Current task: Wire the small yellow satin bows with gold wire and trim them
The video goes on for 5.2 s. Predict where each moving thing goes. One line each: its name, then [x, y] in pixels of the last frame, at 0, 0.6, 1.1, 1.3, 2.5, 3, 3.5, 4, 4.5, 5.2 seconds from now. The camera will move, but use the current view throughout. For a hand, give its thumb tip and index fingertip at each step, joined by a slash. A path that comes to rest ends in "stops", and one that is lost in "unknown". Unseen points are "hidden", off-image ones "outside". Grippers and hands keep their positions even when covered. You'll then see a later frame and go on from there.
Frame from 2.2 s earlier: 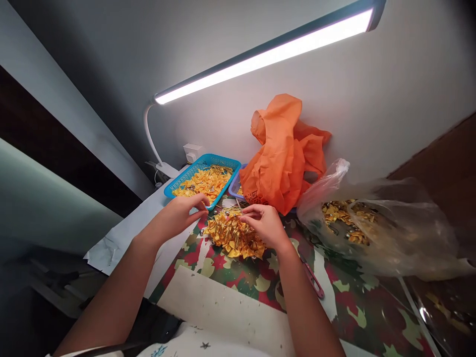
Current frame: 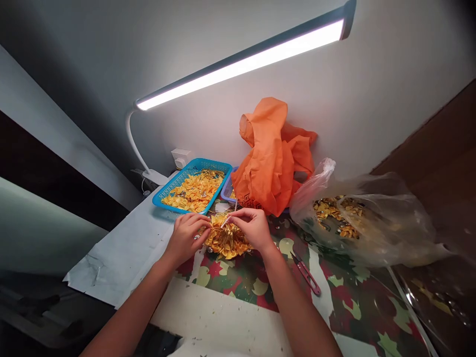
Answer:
bundle of wired yellow satin bows: [228, 237] [234, 239] [236, 234] [239, 236] [228, 234] [226, 231] [231, 236] [234, 237] [237, 232] [237, 238]
white twist tie: [228, 216] [233, 216] [240, 202] [239, 214] [240, 210] [236, 219] [235, 222] [235, 225] [235, 229] [238, 236]
left hand: [209, 228]/[211, 231] [238, 220]/[234, 231] [238, 210]/[238, 223] [247, 217]/[244, 229] [245, 215]/[243, 229] [233, 214]/[239, 220] [237, 215]/[245, 217] [239, 219]/[247, 220] [228, 228]/[233, 229] [216, 238]/[218, 246]
right hand: [228, 219]/[227, 217] [234, 214]/[232, 212] [238, 210]/[238, 210] [241, 211]/[238, 209] [241, 224]/[241, 226] [240, 216]/[234, 210] [239, 221]/[232, 216] [242, 222]/[236, 212] [250, 213]/[253, 212] [266, 218]/[268, 216]

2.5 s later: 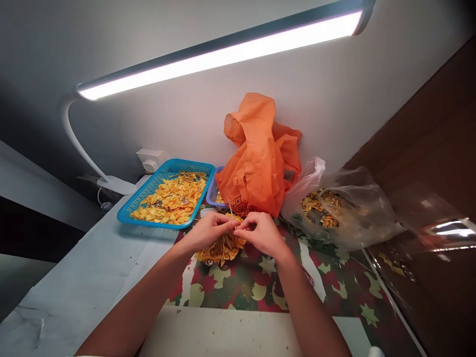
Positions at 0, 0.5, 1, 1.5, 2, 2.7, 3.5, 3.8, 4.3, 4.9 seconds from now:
bundle of wired yellow satin bows: [222, 246] [219, 243] [225, 246] [229, 248] [231, 242] [232, 249] [230, 259] stops
white twist tie: [232, 216] [228, 227] [228, 230] [228, 234] [228, 238] [233, 247] stops
left hand: [239, 223]/[237, 237] [224, 222]/[231, 227] [230, 224]/[239, 224] [233, 228]/[242, 228] [221, 238]/[227, 239] [210, 254]/[212, 261] [237, 240]/[213, 259] [235, 249]/[214, 254] [233, 247]/[215, 256] [214, 253]/[205, 254]
right hand: [235, 232]/[235, 234] [232, 223]/[225, 217] [231, 228]/[223, 224] [235, 229]/[228, 219] [243, 218]/[245, 217] [262, 222]/[261, 219] [232, 248]/[242, 246] [237, 245]/[243, 248] [235, 243]/[240, 245] [243, 245]/[251, 250]

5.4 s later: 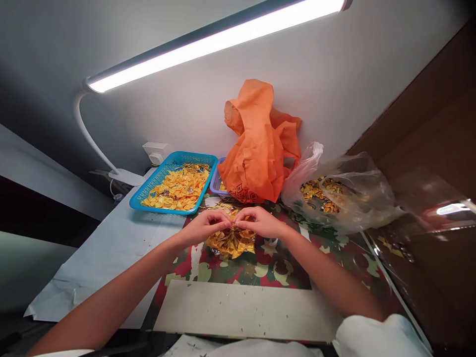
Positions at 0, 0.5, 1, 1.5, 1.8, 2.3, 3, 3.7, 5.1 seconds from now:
bundle of wired yellow satin bows: [232, 238] [232, 240] [228, 244] [229, 245] [229, 245] [228, 246] stops
white twist tie: [233, 227] [230, 229] [227, 231] [229, 234] [229, 235] [229, 235] [228, 235] [229, 237] hidden
left hand: [232, 224]/[231, 231] [230, 231]/[234, 233] stops
right hand: [235, 224]/[236, 229] [233, 226]/[232, 229] [231, 232]/[227, 231] [231, 233]/[230, 231] [228, 237]/[228, 234] [227, 235]/[232, 234] [230, 234]/[230, 227] [230, 235]/[231, 230] [228, 236]/[228, 239]

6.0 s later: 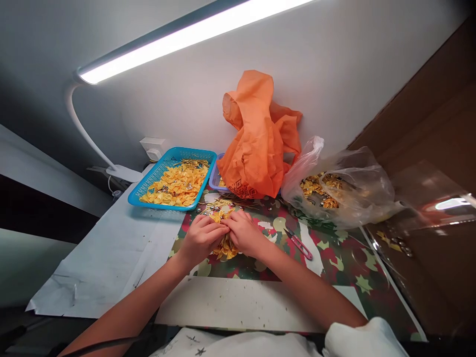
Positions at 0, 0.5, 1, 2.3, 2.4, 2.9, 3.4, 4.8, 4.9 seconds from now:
bundle of wired yellow satin bows: [225, 241] [229, 241] [230, 239] [230, 234] [230, 234] [231, 236] [229, 235] [264, 249] [287, 252]
orange fabric bag: [257, 140] [257, 140] [257, 140] [257, 140] [257, 140] [257, 140] [257, 140] [249, 152] [235, 156]
left hand: [225, 231]/[230, 234] [225, 231]/[230, 233] [225, 232]/[229, 233] [219, 229]/[217, 234] [219, 229]/[215, 235] [223, 232]/[218, 239] [221, 231]/[217, 242] [241, 168]/[238, 156] [214, 181]/[202, 173]
right hand: [228, 228]/[221, 228] [229, 227]/[229, 229] [229, 225]/[230, 231] [239, 214]/[240, 226] [236, 213]/[241, 227] [230, 218]/[235, 225] [234, 219]/[238, 226] [276, 242]/[259, 245] [298, 239]/[280, 245]

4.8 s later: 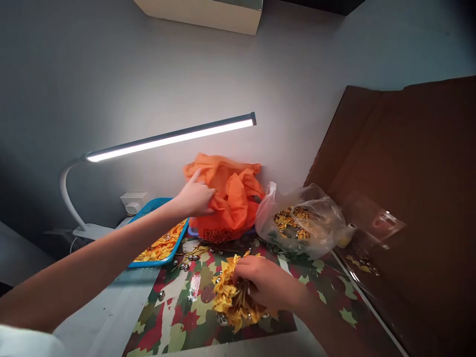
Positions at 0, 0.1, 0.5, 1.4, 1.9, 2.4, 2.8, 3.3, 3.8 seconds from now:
bundle of wired yellow satin bows: [242, 293] [259, 288] [251, 211] [228, 204] [233, 205] [238, 192] hidden hidden hidden
orange fabric bag: [225, 198] [213, 203] [195, 206] [215, 212] [219, 219] [223, 206] [218, 201] [215, 205] [215, 205]
left hand: [218, 213]/[215, 203] [194, 229]/[183, 223] [223, 234]/[213, 220] [221, 245]/[227, 244] [221, 270]/[224, 273] [216, 196]/[215, 200] [219, 187]/[216, 181] [269, 214]/[271, 209] [259, 207]/[261, 201]
right hand: [253, 282]/[237, 289] [268, 273]/[253, 282] [257, 202]/[248, 201] [232, 196]/[229, 194] [232, 196]/[234, 192] [274, 190]/[271, 186] [276, 261]/[268, 242] [316, 215]/[307, 212] [301, 244]/[292, 242]

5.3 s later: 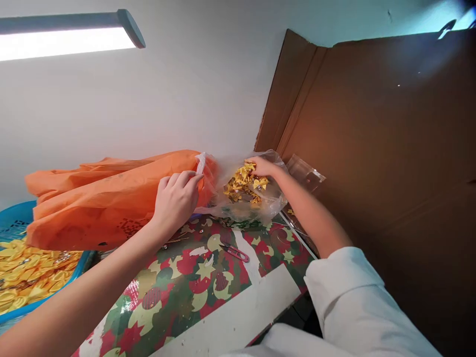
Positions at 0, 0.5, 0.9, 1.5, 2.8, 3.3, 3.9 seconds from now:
clear plastic bag: [244, 188] [248, 190] stops
handful of loose yellow satin bows: [244, 178] [259, 158] [185, 262] [165, 275] stops
small yellow satin bow: hidden hidden hidden hidden [166, 302] [148, 308] [159, 315]
left hand: [197, 185]/[202, 177] [195, 186]/[201, 177] [188, 201]/[203, 186] [122, 336]/[128, 316] [162, 295]/[167, 294] [147, 297]/[150, 286] [164, 315]/[158, 315]
right hand: [245, 174]/[245, 171] [253, 155]/[254, 149] [187, 250]/[183, 244] [204, 280]/[192, 259] [188, 303]/[183, 282] [173, 312]/[171, 299] [170, 306]/[165, 310]

